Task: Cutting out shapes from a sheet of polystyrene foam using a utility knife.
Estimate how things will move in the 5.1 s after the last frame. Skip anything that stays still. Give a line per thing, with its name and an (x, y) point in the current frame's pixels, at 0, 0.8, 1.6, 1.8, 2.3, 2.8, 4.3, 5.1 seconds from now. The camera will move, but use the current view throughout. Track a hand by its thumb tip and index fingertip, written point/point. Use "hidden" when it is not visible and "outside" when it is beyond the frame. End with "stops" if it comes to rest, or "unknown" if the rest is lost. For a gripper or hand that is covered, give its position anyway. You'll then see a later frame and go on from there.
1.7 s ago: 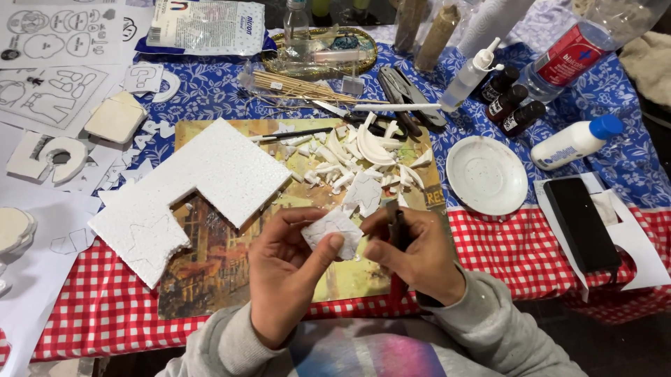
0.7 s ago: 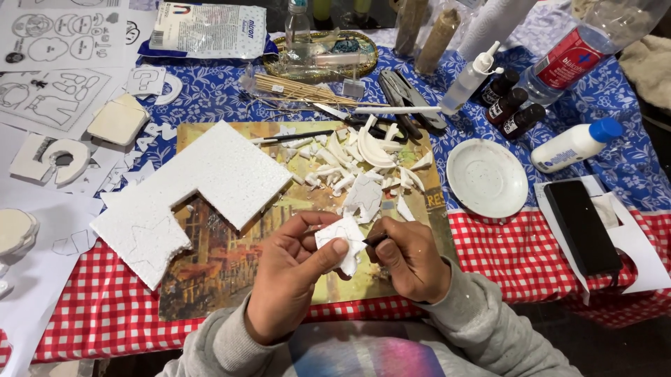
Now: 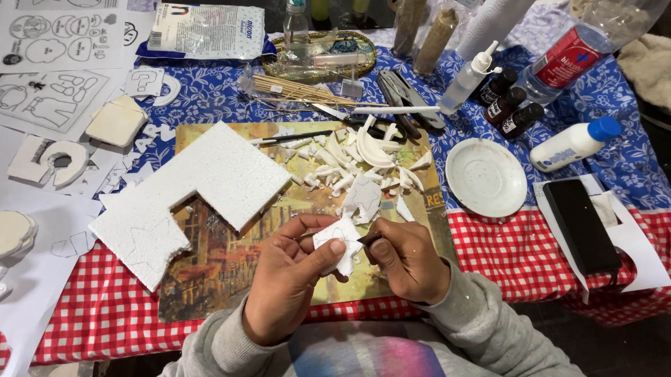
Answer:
small white foam star piece: (339, 243) (337, 240) (337, 239) (335, 239) (325, 234) (331, 235) (343, 235) (350, 243)
black and red utility knife: (370, 239) (362, 240) (360, 241) (362, 242) (394, 206) (392, 199) (374, 257) (377, 259)
left hand: (336, 244)/(337, 222) (335, 240)/(338, 222) (333, 238)/(335, 219) (331, 238)/(333, 220) (333, 243)/(323, 208) (338, 246)/(319, 218) (338, 245)/(339, 230) (344, 251)/(349, 232)
right hand: (372, 243)/(375, 254) (364, 246)/(371, 257) (358, 246)/(361, 254) (356, 249)/(357, 253) (374, 222)/(388, 206) (368, 210)/(398, 210) (382, 264)/(358, 241) (381, 266)/(362, 245)

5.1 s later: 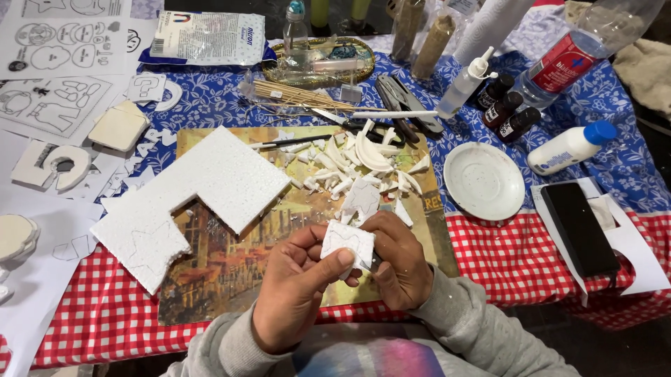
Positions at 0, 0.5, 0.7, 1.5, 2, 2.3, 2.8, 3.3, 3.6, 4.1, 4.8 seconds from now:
black and red utility knife: (375, 262) (376, 262) (377, 266) (394, 237) (381, 251) (381, 255) (378, 257) (377, 255) (375, 256) (373, 257) (367, 255)
right hand: (379, 268)/(361, 248) (377, 264)/(356, 240) (379, 265)/(358, 240) (404, 235)/(386, 227) (390, 248)/(379, 252) (388, 258)/(377, 258) (381, 261)/(371, 259) (377, 258)/(372, 256) (374, 259)/(372, 257) (377, 258)/(371, 260) (371, 255)/(365, 259)

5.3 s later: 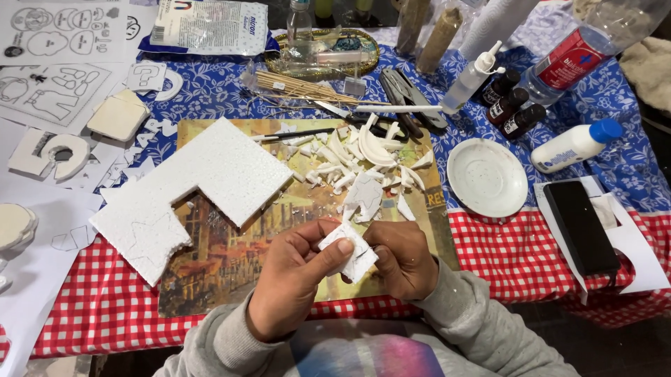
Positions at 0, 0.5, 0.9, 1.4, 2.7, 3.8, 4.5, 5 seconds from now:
small white foam star piece: (350, 250) (352, 248) (336, 233) (329, 220) (354, 252) stops
black and red utility knife: (370, 250) (369, 250) (383, 217) (401, 226) (389, 249) (385, 250) (380, 251) (379, 248)
left hand: (345, 243)/(354, 233) (346, 241)/(355, 233) (332, 231)/(336, 219) (333, 227)/(331, 211) (350, 252)/(355, 234) (350, 254)/(352, 238) (348, 251)/(353, 236) (341, 245)/(350, 234)
right hand: (375, 251)/(369, 254) (373, 249)/(360, 254) (384, 217)/(380, 214) (365, 230)/(369, 219) (395, 252)/(384, 254) (386, 254)/(381, 255) (378, 254)/(379, 253) (381, 253)/(378, 248)

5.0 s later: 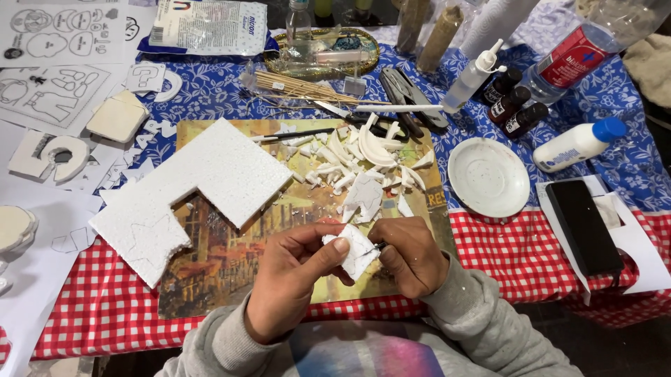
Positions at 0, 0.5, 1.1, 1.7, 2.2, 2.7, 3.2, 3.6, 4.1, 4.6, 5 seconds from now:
small white foam star piece: (352, 250) (352, 251) (353, 249) (352, 247) (337, 235) (340, 228) (343, 233) (341, 230) (338, 230) (336, 236) (339, 238)
black and red utility knife: (379, 247) (377, 249) (374, 249) (369, 247) (391, 228) (383, 255) (382, 259) (382, 253) (376, 253) stops
left hand: (340, 244)/(350, 233) (342, 246)/(351, 234) (342, 244)/(352, 237) (341, 241)/(349, 228) (326, 234)/(332, 216) (334, 240)/(337, 225) (342, 244)/(342, 227) (341, 240)/(342, 229) (341, 242)/(337, 233) (342, 247)/(334, 231) (346, 251)/(339, 234)
right hand: (381, 252)/(378, 247) (377, 253)/(377, 251) (377, 253)/(376, 251) (369, 251)/(367, 248) (396, 229)/(385, 233) (374, 252)/(373, 242) (371, 255)/(372, 244) (372, 252)/(372, 242) (367, 252)/(368, 242) stops

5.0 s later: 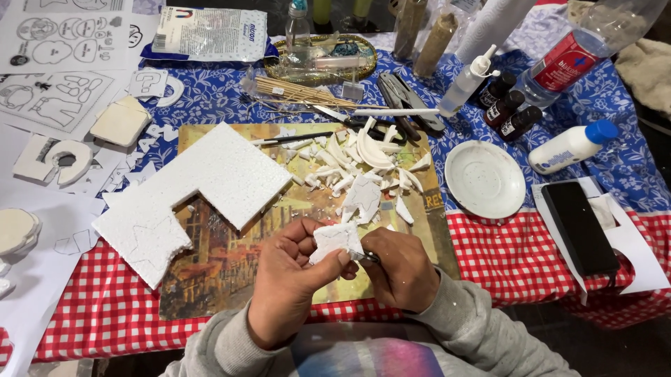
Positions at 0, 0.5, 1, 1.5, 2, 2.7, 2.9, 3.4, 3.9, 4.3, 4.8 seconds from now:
small white foam star piece: (337, 241) (338, 241) (333, 242) (340, 236) (340, 221) (333, 223) (338, 232) (345, 248) stops
black and red utility knife: (372, 259) (371, 258) (364, 252) (387, 219) (386, 217) (386, 224) (384, 251) (385, 248) (376, 248) (375, 251) (370, 247)
left hand: (343, 254)/(336, 238) (345, 253)/(337, 238) (341, 252)/(336, 237) (351, 251)/(347, 236) (339, 234)/(336, 219) (333, 234)/(329, 222) (336, 239)/(337, 231) (344, 246)/(350, 245) stops
right hand: (363, 257)/(361, 244) (360, 257)/(359, 242) (360, 256)/(360, 241) (358, 233)/(357, 216) (349, 232)/(356, 212) (381, 231)/(362, 217) (395, 235)/(380, 249) (389, 244)/(378, 255) (376, 250)/(372, 252) (383, 248)/(370, 250) (377, 248)/(367, 249)

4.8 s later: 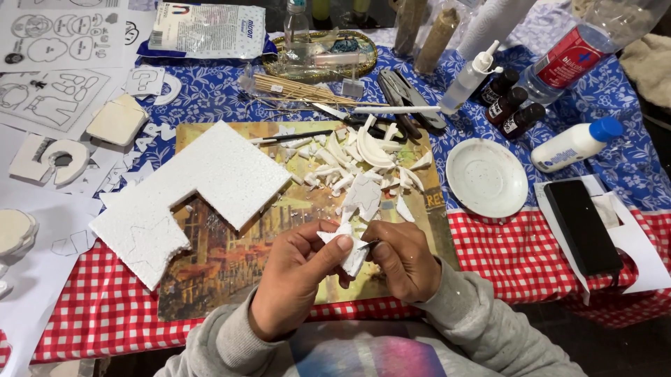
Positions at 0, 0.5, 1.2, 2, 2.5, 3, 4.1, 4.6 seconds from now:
small white foam star piece: (346, 245) (345, 245) (345, 241) (344, 241) (330, 228) (332, 229) stops
black and red utility knife: (371, 244) (368, 245) (368, 243) (368, 242) (381, 222) (373, 257) (366, 250) (364, 249)
left hand: (344, 239)/(351, 238) (345, 241)/(352, 239) (344, 248)/(352, 236) (343, 248)/(351, 240) (332, 239)/(332, 227) (336, 237)/(335, 227) (336, 238)/(331, 235) (335, 241)/(331, 234)
right hand: (378, 245)/(368, 246) (374, 245)/(367, 247) (374, 245)/(369, 254) (373, 244)/(365, 254) (381, 230)/(374, 225) (365, 256)/(365, 245) (358, 250)/(358, 233) (360, 250)/(360, 235)

